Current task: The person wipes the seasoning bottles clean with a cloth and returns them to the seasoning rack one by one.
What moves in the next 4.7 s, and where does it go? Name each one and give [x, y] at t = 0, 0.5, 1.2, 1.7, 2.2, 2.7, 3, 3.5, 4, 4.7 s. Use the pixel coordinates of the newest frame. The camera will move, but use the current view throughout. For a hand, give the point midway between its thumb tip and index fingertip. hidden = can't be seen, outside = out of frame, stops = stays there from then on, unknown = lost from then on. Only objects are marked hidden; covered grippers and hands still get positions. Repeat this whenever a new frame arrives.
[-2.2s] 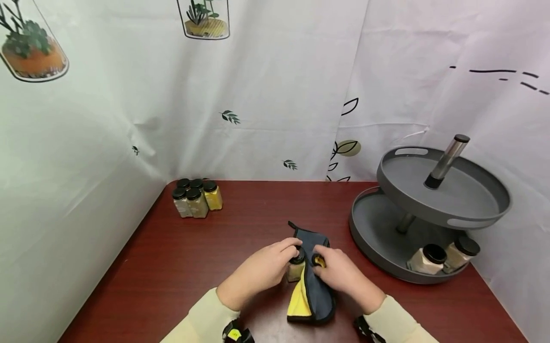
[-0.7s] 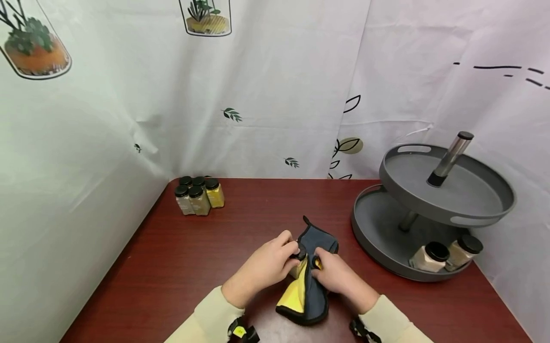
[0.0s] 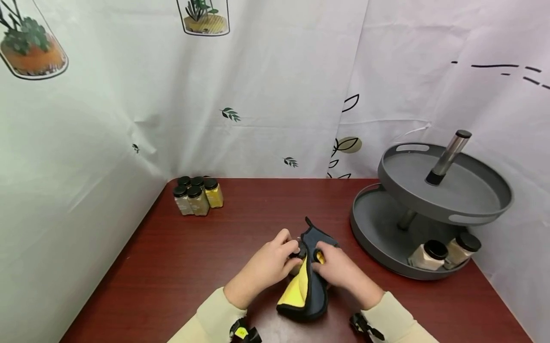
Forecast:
grey and yellow cloth: [308, 276] [311, 279] [308, 268] [314, 264] [301, 216] [297, 211] stops
cream seasoning bottle: [297, 259] [298, 260] [285, 239] [286, 238] [273, 243] [282, 231] [310, 234] [366, 223] [384, 233] [386, 238]
left hand: [296, 262] [298, 265] [279, 242] [278, 242] [256, 231] [281, 229] [303, 234] [273, 232] [200, 227] [174, 199]
right hand: [308, 265] [309, 270] [308, 256] [316, 257] [309, 207] [295, 214] [306, 232] [367, 223] [385, 233] [381, 238]

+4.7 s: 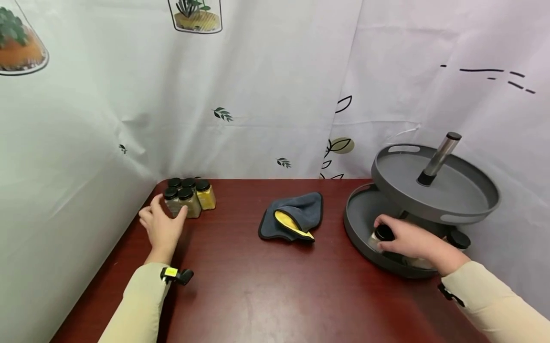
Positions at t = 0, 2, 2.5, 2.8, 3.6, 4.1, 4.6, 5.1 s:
grey and yellow cloth: [291, 216] [283, 252] [293, 247] [307, 244] [315, 270] [312, 273] [312, 274] [315, 278]
cream seasoning bottle: [381, 238] [414, 253] stops
tan seasoning bottle: [189, 203] hidden [279, 273] [289, 263] [294, 259] [295, 252] [293, 254] [294, 260]
right hand: [375, 239] [286, 235] [298, 226] [311, 232] [298, 259] [295, 262] [293, 262] [295, 267]

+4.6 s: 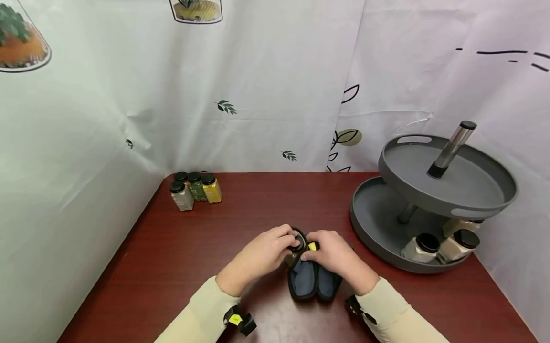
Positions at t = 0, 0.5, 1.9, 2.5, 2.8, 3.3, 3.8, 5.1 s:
left hand: [291, 251] [292, 253] [296, 255] [294, 252] [295, 254] [295, 254] [292, 253] [277, 236]
right hand: [297, 256] [299, 262] [302, 260] [303, 261] [303, 260] [302, 264] [302, 264] [309, 258]

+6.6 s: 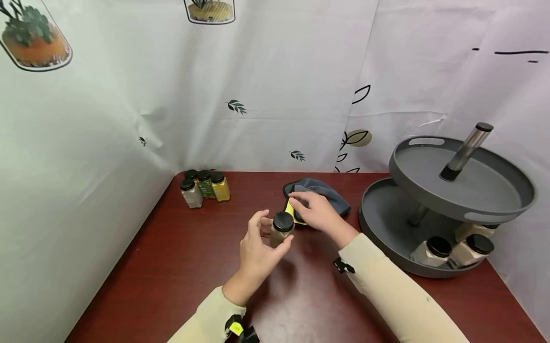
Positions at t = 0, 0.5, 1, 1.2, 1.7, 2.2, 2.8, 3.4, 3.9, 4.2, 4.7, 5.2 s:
grey and yellow cloth: [316, 197] [315, 202] [315, 202] [315, 202] [315, 202] [315, 202] [315, 202] [321, 217] [307, 238] stops
tan seasoning bottle: [280, 231] [313, 235] [374, 214] [388, 221] [398, 234] [416, 246] [441, 255] stops
grey seasoning bottle: [191, 193] [191, 193] [191, 193] [191, 193] [191, 193] [191, 193] [233, 217] [297, 249] [302, 253] [302, 257] [302, 253] [302, 252]
left hand: [276, 226] [308, 234] [264, 221] [222, 210] [166, 183] [179, 188] [227, 215] [297, 251] [304, 252] stops
right hand: [288, 198] [307, 230] [369, 211] [385, 216] [393, 227] [412, 240] [330, 222] [313, 208] [295, 229] stops

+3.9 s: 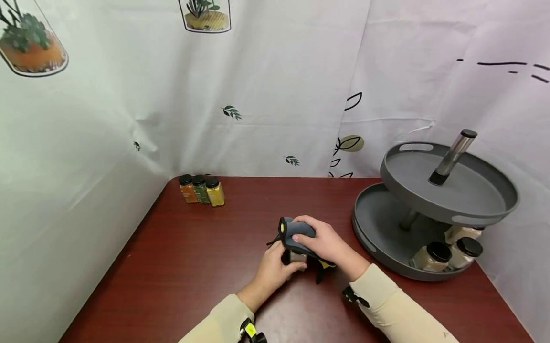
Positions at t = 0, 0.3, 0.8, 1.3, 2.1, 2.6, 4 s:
grey and yellow cloth: [302, 241] [301, 243] [300, 241] [301, 240] [307, 241] [314, 261] [319, 272]
right hand: [289, 232] [291, 233] [290, 232] [292, 230] [302, 230] [304, 251] [309, 265]

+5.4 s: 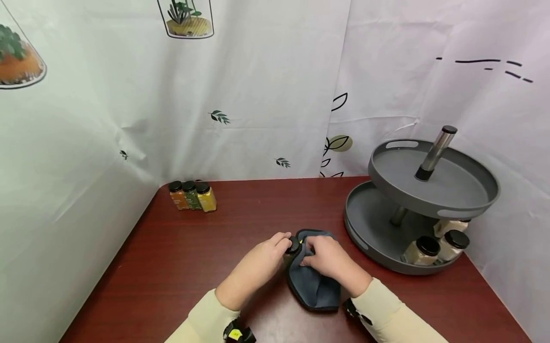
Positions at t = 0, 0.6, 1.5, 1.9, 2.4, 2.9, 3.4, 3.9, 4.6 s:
grey and yellow cloth: [313, 272] [313, 273] [313, 271] [314, 272] [312, 256] [313, 264] [309, 266] [294, 234] [276, 198]
grey seasoning bottle: [290, 252] [293, 251] [291, 250] [292, 250] [282, 239] [289, 242] [288, 242] [246, 218] [288, 223]
left hand: [286, 252] [290, 255] [289, 255] [292, 255] [272, 239] [269, 239] [266, 240] [229, 214] [290, 224]
right hand: [301, 262] [304, 262] [303, 261] [303, 260] [298, 249] [305, 252] [305, 249] unknown

